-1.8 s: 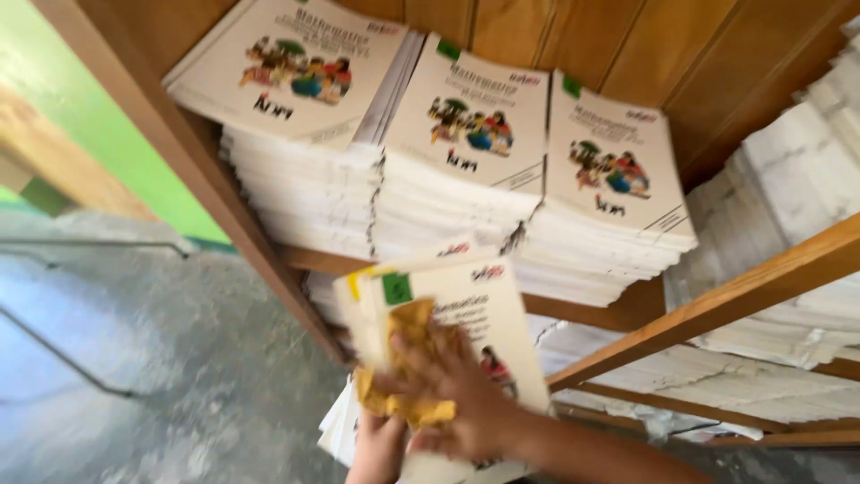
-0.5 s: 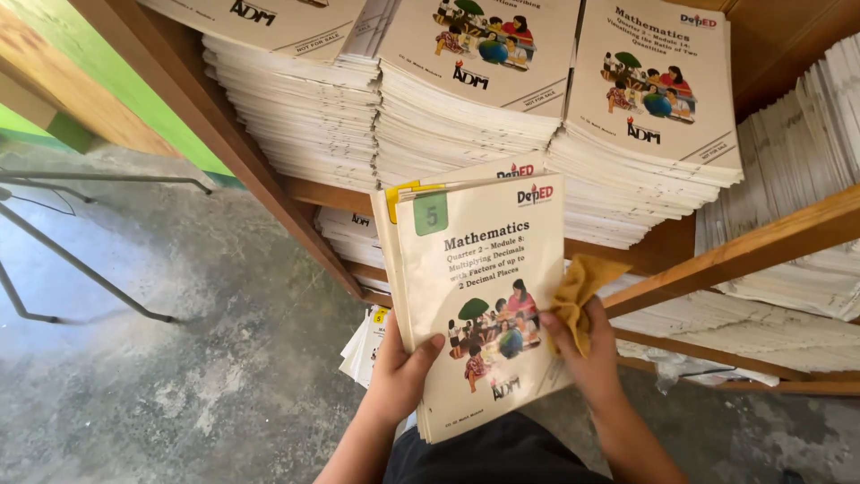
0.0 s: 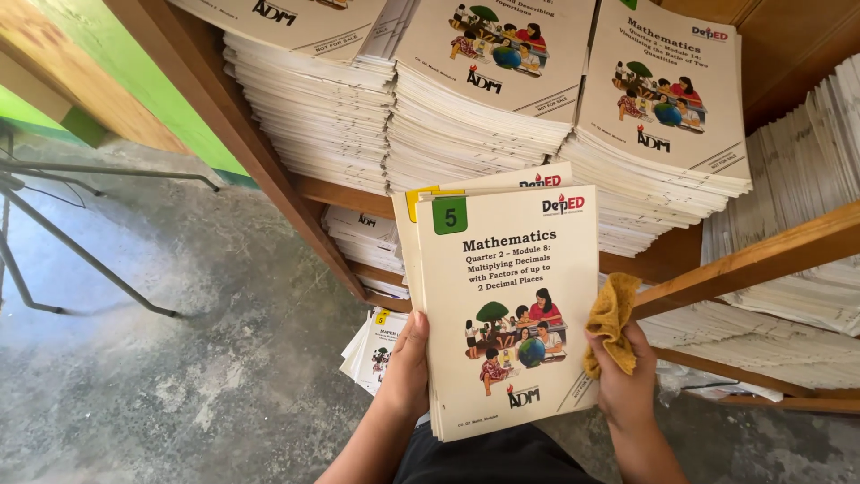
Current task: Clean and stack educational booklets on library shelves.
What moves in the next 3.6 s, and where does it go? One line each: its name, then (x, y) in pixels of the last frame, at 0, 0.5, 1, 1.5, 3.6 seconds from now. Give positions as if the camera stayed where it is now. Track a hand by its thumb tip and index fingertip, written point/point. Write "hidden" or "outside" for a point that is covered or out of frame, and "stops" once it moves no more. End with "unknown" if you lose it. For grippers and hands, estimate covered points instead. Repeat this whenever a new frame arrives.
yellow cleaning cloth: (611, 320) (601, 329) (608, 319) (641, 318) (442, 338)
Mathematics Module 8 booklet (Multiplying Decimals): (513, 312) (518, 320) (527, 309) (551, 301) (494, 291)
Mathematics Module 12 booklet (Dividing Whole Numbers): hidden hidden hidden (441, 298) (591, 319)
MAPEH (Music) booklets with yellow tabs: (408, 242) (431, 248) (433, 247) (407, 245) hidden
left hand: (421, 312)/(447, 290) (439, 312)/(455, 296) (469, 339)/(460, 295) (459, 329)/(446, 298) (502, 389)/(501, 355)
right hand: (590, 333)/(604, 310) (576, 338)/(590, 313) (585, 330)/(597, 309) (618, 324)/(635, 305) (455, 388)/(427, 325)

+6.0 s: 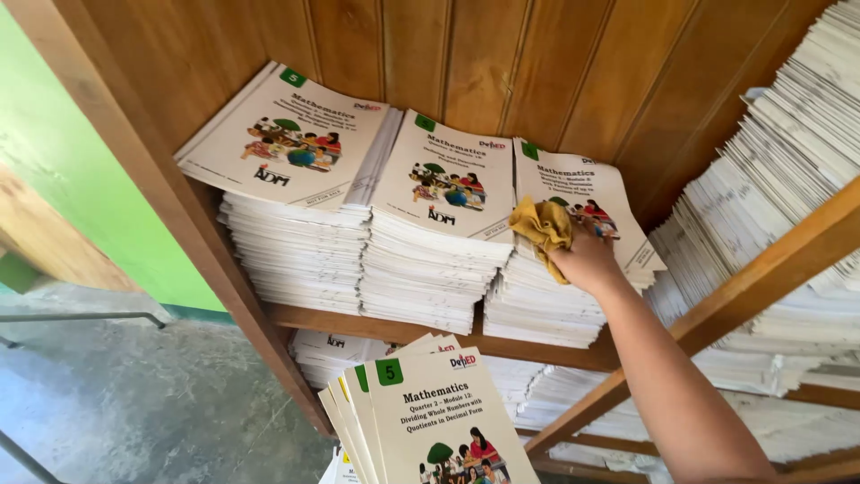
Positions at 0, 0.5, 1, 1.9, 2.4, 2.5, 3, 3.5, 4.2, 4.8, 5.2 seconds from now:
yellow cleaning cloth: (542, 230) (530, 215) (513, 374) (553, 410) (440, 428) (482, 341) (470, 425) (535, 421) (655, 305) (447, 202) (434, 219)
Mathematics Module 12 booklet (Dividing Whole Numbers): hidden hidden (459, 439) (477, 453) (494, 442) (489, 457) (401, 441) (445, 434) (547, 259) (442, 181) (452, 177)
Mathematics Module 16 booklets (Expressing Ratios): hidden hidden hidden hidden hidden hidden hidden hidden (368, 437) (349, 453) (370, 451)
MAPEH (Music) booklets with yellow tabs: hidden hidden (327, 416) (359, 414) hidden hidden hidden hidden hidden hidden hidden
right hand: (540, 238)/(556, 218) (531, 233)/(555, 212) (514, 389)/(510, 380) (539, 418)/(545, 385) (454, 458)/(427, 395) (489, 351)/(496, 307) (469, 456)/(487, 395) (526, 447)/(532, 418) (641, 323)/(652, 287) (460, 233)/(459, 184) (457, 248)/(450, 216)

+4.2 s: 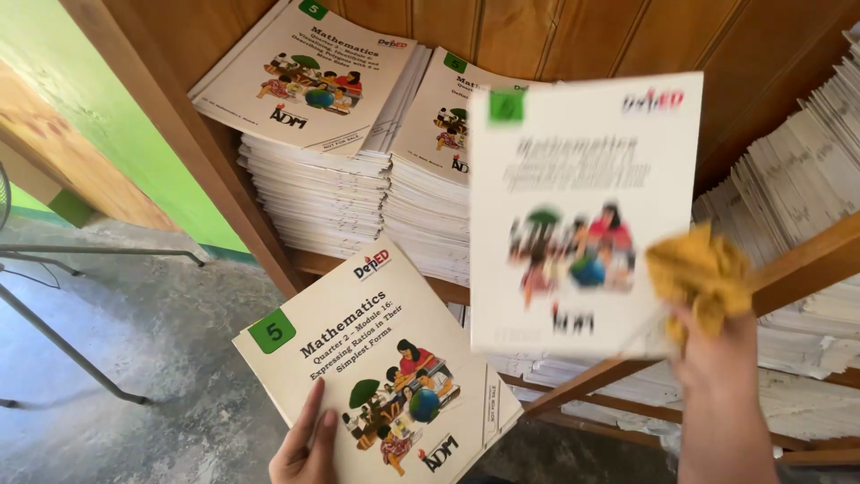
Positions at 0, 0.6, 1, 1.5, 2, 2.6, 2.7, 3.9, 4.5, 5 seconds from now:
yellow cleaning cloth: (699, 274) (475, 151) (459, 169) (428, 375) (523, 370) (557, 375) (557, 375) (408, 376) (571, 347) (571, 379)
Mathematics Module 12 booklet (Dividing Whole Numbers): (580, 218) (471, 126) (482, 122) (479, 141) stops
Mathematics Module 16 booklets (Expressing Ratios): (383, 383) (365, 394) (384, 395) (478, 394) (465, 406) (488, 393) (488, 393) (515, 383) (477, 367) (489, 377)
MAPEH (Music) booklets with yellow tabs: hidden hidden hidden hidden hidden hidden hidden (427, 300) (385, 298) (377, 308)
left hand: (335, 415)/(321, 389) (323, 437)/(303, 406) (326, 437)/(266, 392) (434, 412)/(419, 375) (425, 409)/(405, 368) (422, 384)/(406, 353) (421, 387)/(416, 359) (453, 388)/(441, 399) (404, 386)/(410, 403) (410, 389)/(400, 415)
right hand: (679, 292)/(698, 254) (487, 185)/(490, 131) (483, 201)/(477, 167) (442, 398)/(423, 335) (501, 382)/(510, 360) (531, 380)/(542, 360) (531, 381)/(543, 359) (442, 420)/(425, 368) (546, 362)/(556, 342) (535, 388)/(549, 383)

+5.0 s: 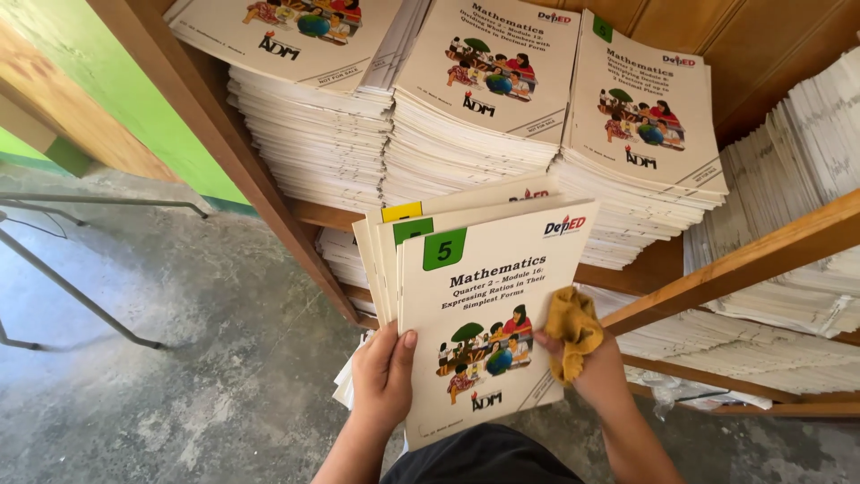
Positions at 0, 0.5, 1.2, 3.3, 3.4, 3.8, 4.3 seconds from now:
yellow cleaning cloth: (572, 329) (580, 347) (665, 280) (405, 292) (457, 244) (444, 314) (545, 298)
Mathematics Module 16 booklets (Expressing Ratios): (490, 325) (477, 326) (585, 211) (493, 63) stops
Mathematics Module 2 booklet (Reading and Writing Decimals): hidden hidden (404, 305) (449, 340) (459, 352) (419, 321) (452, 319)
MAPEH (Music) booklets with yellow tabs: (376, 255) (336, 284) (309, 267) hidden hidden (335, 263) (340, 271)
left hand: (410, 336)/(400, 360) (395, 349)/(393, 345) (387, 328)/(372, 311) (405, 326)/(387, 288) (415, 337)/(398, 300) (372, 322)/(350, 289) (362, 325)/(377, 304)
right hand: (536, 337)/(550, 333) (541, 349)/(566, 335) (629, 266)/(654, 261) (422, 298)/(398, 265) (468, 221)/(448, 201) (449, 343)/(446, 301) (522, 296)/(532, 279)

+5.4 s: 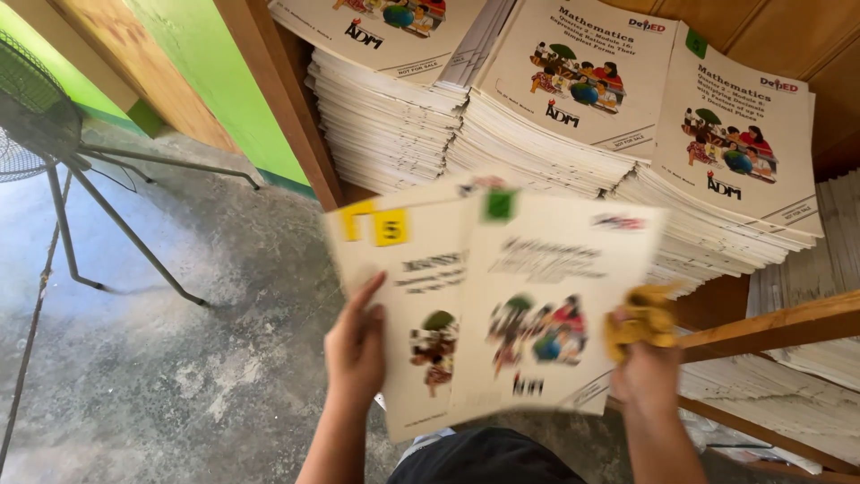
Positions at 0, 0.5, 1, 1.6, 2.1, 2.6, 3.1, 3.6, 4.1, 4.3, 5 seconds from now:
yellow cleaning cloth: (644, 320) (458, 367) (447, 320) (471, 381) (488, 410) (548, 418) outside (785, 114) (582, 292) (513, 325) (535, 306)
Mathematics Module 2 booklet (Reading and Writing Decimals): (554, 307) (464, 277) (539, 301) (424, 282) (478, 282) (570, 275) (783, 149) (730, 131) (755, 134) stops
MAPEH (Music) booklets with yellow tabs: (417, 309) (400, 249) (448, 260) (343, 234) (399, 231) (486, 289) (450, 314) (429, 335) (490, 327) (553, 320) (570, 317)
left hand: (378, 314)/(383, 283) (430, 344)/(435, 328) (479, 359)/(477, 332) (394, 314)/(390, 306) (378, 345)/(416, 310) (523, 371)/(491, 323) (412, 342)/(378, 317) (404, 355)/(365, 324) (444, 331)/(428, 304) (507, 351)/(502, 321) (509, 363)/(505, 338)
right hand: (619, 316)/(634, 303) (466, 408)/(457, 367) (479, 348)/(487, 273) (478, 425)/(480, 351) (486, 433)/(488, 396) (541, 427)/(553, 369) (850, 175)/(858, 167) (793, 146)/(807, 123) (545, 338)/(587, 289) (496, 391)/(501, 319) (520, 297)/(552, 307)

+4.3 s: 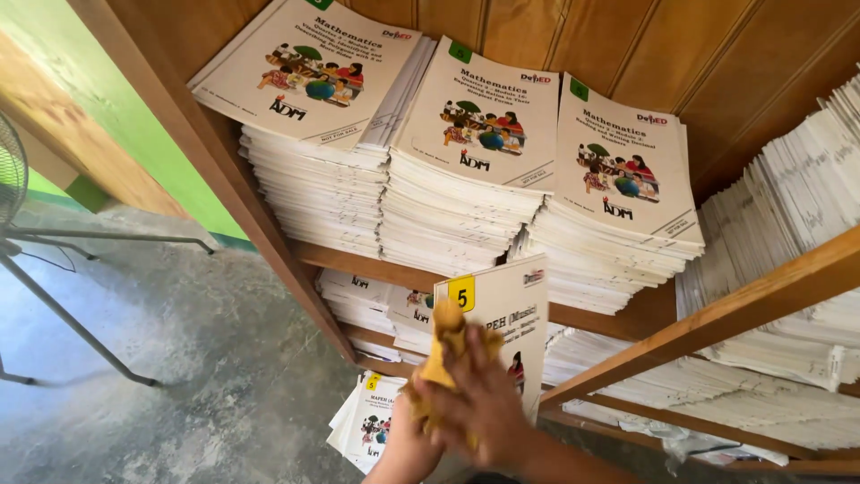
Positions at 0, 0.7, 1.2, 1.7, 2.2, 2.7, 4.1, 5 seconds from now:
yellow cleaning cloth: (449, 363) (460, 343) (555, 279) (545, 405) (462, 363) (447, 301) (625, 284) (580, 260)
MAPEH (Music) booklets with yellow tabs: (494, 352) (511, 347) (463, 367) (420, 315) (435, 352) (435, 386) (651, 194) (631, 162)
left hand: (454, 390)/(448, 360) (458, 402)/(453, 377) (406, 391)/(402, 381) (358, 329)/(301, 304) (423, 392)/(403, 341) (413, 409)/(392, 355) (387, 354)/(418, 319) (373, 376)/(389, 367)
right hand: (439, 433)/(437, 359) (443, 336)/(478, 341) (553, 269)/(544, 291) (516, 403)/(531, 420) (457, 399)/(450, 350) (418, 301)/(444, 308) (652, 239)/(630, 254) (569, 229)/(581, 246)

